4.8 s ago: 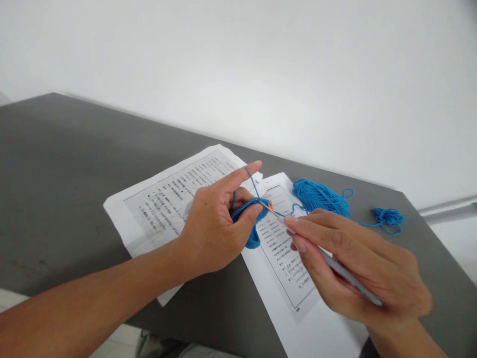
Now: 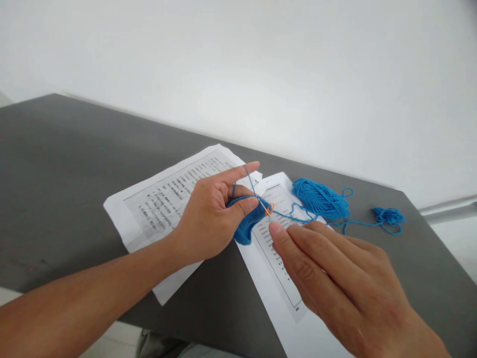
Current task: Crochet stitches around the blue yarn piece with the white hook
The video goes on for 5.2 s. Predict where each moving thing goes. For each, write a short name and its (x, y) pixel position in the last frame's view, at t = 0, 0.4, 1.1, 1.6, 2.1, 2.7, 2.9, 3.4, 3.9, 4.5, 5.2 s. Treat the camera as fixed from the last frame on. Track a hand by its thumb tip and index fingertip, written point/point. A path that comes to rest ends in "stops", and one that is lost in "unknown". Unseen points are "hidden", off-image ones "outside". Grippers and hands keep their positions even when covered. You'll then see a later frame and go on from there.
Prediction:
white crochet hook: (282, 244) (345, 251) (304, 232) (280, 225) (309, 247) (339, 247) (351, 256) (359, 263) (363, 265) (300, 219) (308, 215)
blue crocheted piece with orange marker: (247, 219) (248, 225) (256, 228) (253, 228) (247, 231) (245, 231) (242, 232) (239, 235) (238, 237) (256, 247) (260, 246)
left hand: (267, 202)/(259, 165) (271, 213)/(271, 177) (274, 204)/(270, 176) (280, 207)/(266, 163) (281, 204)/(277, 172) (277, 212)/(278, 183) (272, 211)/(277, 190) (265, 222)/(274, 201) (265, 225)/(275, 208) (285, 234)/(287, 213) (289, 243)/(285, 208)
right hand: (296, 259)/(270, 241) (314, 240)/(301, 229) (286, 220)/(278, 207) (274, 233)/(262, 216) (284, 238)/(275, 216) (309, 234)/(297, 220) (313, 241)/(298, 229) (317, 251)/(303, 235) (318, 261)/(307, 239) (309, 204)/(291, 206) (314, 209)/(300, 204)

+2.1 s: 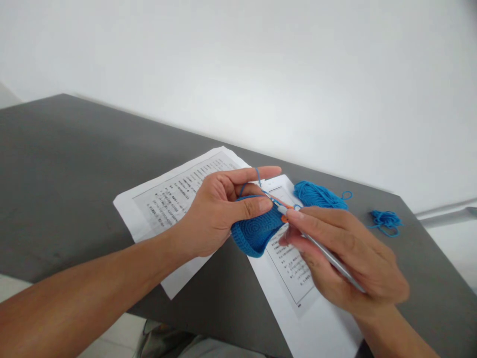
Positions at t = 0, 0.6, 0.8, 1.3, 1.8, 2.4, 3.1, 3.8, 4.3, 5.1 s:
white crochet hook: (313, 241) (340, 241) (350, 250) (358, 255) (361, 256) (305, 216) (312, 213) (320, 221) (332, 228) (340, 231)
blue crocheted piece with orange marker: (256, 227) (254, 228) (250, 228) (247, 232) (246, 233) (264, 242) (267, 241) (266, 243) (263, 243) (259, 238)
left hand: (289, 202)/(284, 174) (284, 210)/(284, 184) (278, 210)/(283, 190) (271, 219)/(280, 201) (272, 223)/(280, 207) (290, 230)/(292, 211) (295, 238)/(290, 207) (293, 239)/(285, 189) (291, 239)/(281, 188) (285, 231)/(276, 183)
right hand: (289, 234)/(284, 212) (312, 231)/(303, 216) (316, 237)/(303, 225) (320, 246)/(308, 230) (320, 255)/(312, 234) (314, 203)/(296, 205) (318, 207)/(304, 203) (319, 217)/(305, 207) (324, 222)/(311, 212) (328, 227)/(316, 215)

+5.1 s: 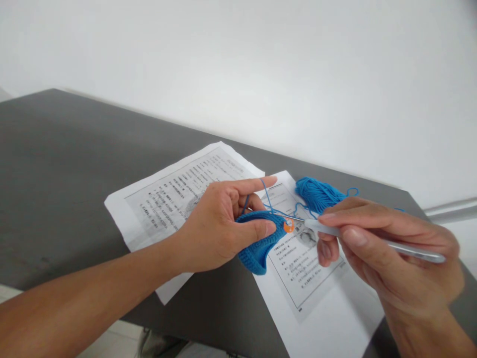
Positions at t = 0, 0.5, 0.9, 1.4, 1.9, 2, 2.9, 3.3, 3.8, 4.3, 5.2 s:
white crochet hook: (356, 238) (352, 238) (349, 244) (333, 244) (318, 239) (320, 239) (319, 255) (316, 253) (303, 241) (304, 244) (296, 244)
blue crocheted piece with orange marker: (261, 243) (257, 236) (256, 230) (254, 220) (264, 232) (264, 232) (263, 232) (264, 233) (263, 232) (261, 234) (256, 222)
left hand: (290, 236)/(279, 180) (279, 222)/(276, 177) (270, 215)/(272, 174) (267, 206)/(266, 170) (289, 222)/(281, 177) (294, 225)/(283, 178) (303, 216)/(290, 178) (301, 211)/(287, 179) (298, 206)/(281, 177) (293, 209)/(282, 180) (285, 201)/(270, 174)
right hand: (341, 233)/(328, 219) (326, 229)/(316, 218) (314, 230)/(305, 217) (300, 228)/(291, 218) (289, 229)/(282, 210) (292, 230)/(289, 210) (292, 240)/(282, 217) (294, 242)/(281, 220) (303, 253)/(274, 230) (300, 251)/(276, 231) (299, 247)/(277, 228)

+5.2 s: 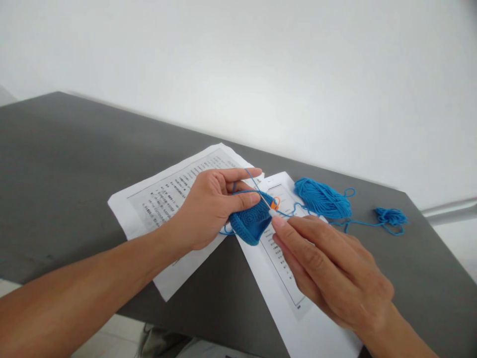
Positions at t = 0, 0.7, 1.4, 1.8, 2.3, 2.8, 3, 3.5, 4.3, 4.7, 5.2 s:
white crochet hook: (289, 239) (276, 225) (281, 239) (340, 254) (321, 238) (314, 228) (312, 227) (288, 233) (326, 242) (344, 249) (355, 259)
left hand: (278, 198)/(266, 174) (284, 200)/(271, 173) (267, 201)/(266, 174) (268, 211)/(278, 191) (273, 206)/(278, 184) (273, 206)/(275, 181) (273, 199)/(271, 177) (277, 197)/(269, 169) (288, 203)/(280, 180) (282, 203)/(278, 186) (272, 204)/(273, 196)
right hand: (292, 242)/(271, 224) (279, 237)/(263, 217) (293, 253)/(270, 232) (312, 239)/(299, 234) (301, 217)/(292, 210) (296, 213)/(287, 208) (298, 212)/(289, 207) (273, 227)/(268, 205) (294, 234)/(300, 211) (301, 238)/(308, 213) (320, 242)/(313, 225)

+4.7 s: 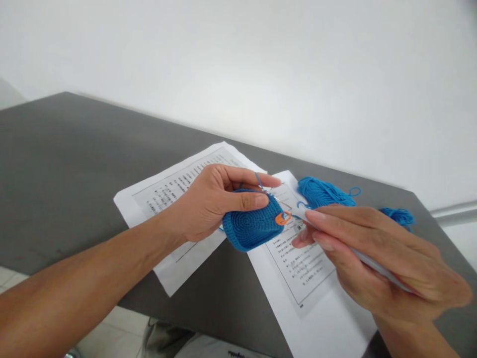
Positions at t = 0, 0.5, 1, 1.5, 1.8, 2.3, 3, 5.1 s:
white crochet hook: (347, 248) (358, 258) (361, 257) (360, 249) (359, 244) (307, 212) (291, 212) (289, 207)
blue crocheted piece with orange marker: (252, 222) (247, 220) (245, 225) (244, 230) (244, 232) (250, 230) (254, 229) (263, 224)
left hand: (285, 201)/(280, 184) (274, 202)/(276, 194) (270, 211)/(272, 207) (269, 219)/(271, 218) (271, 222)/(272, 222) (273, 218)/(267, 215) (274, 227)/(262, 217) (280, 207)/(273, 190)
right hand: (303, 237)/(310, 211) (322, 241)/(316, 223) (325, 252)/(315, 234) unknown

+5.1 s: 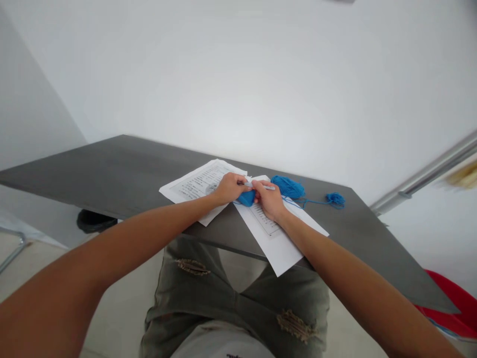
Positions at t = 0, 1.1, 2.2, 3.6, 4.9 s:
white crochet hook: (260, 187) (266, 182) (263, 182) (266, 176) hidden
left hand: (253, 183)/(250, 178) (262, 192)/(262, 185) (258, 190)/(255, 180) (257, 185)/(253, 178) (255, 185)/(252, 177)
right hand: (248, 181)/(248, 179) (262, 177)/(260, 182) (257, 182)/(259, 182) (267, 173)/(265, 175) unknown

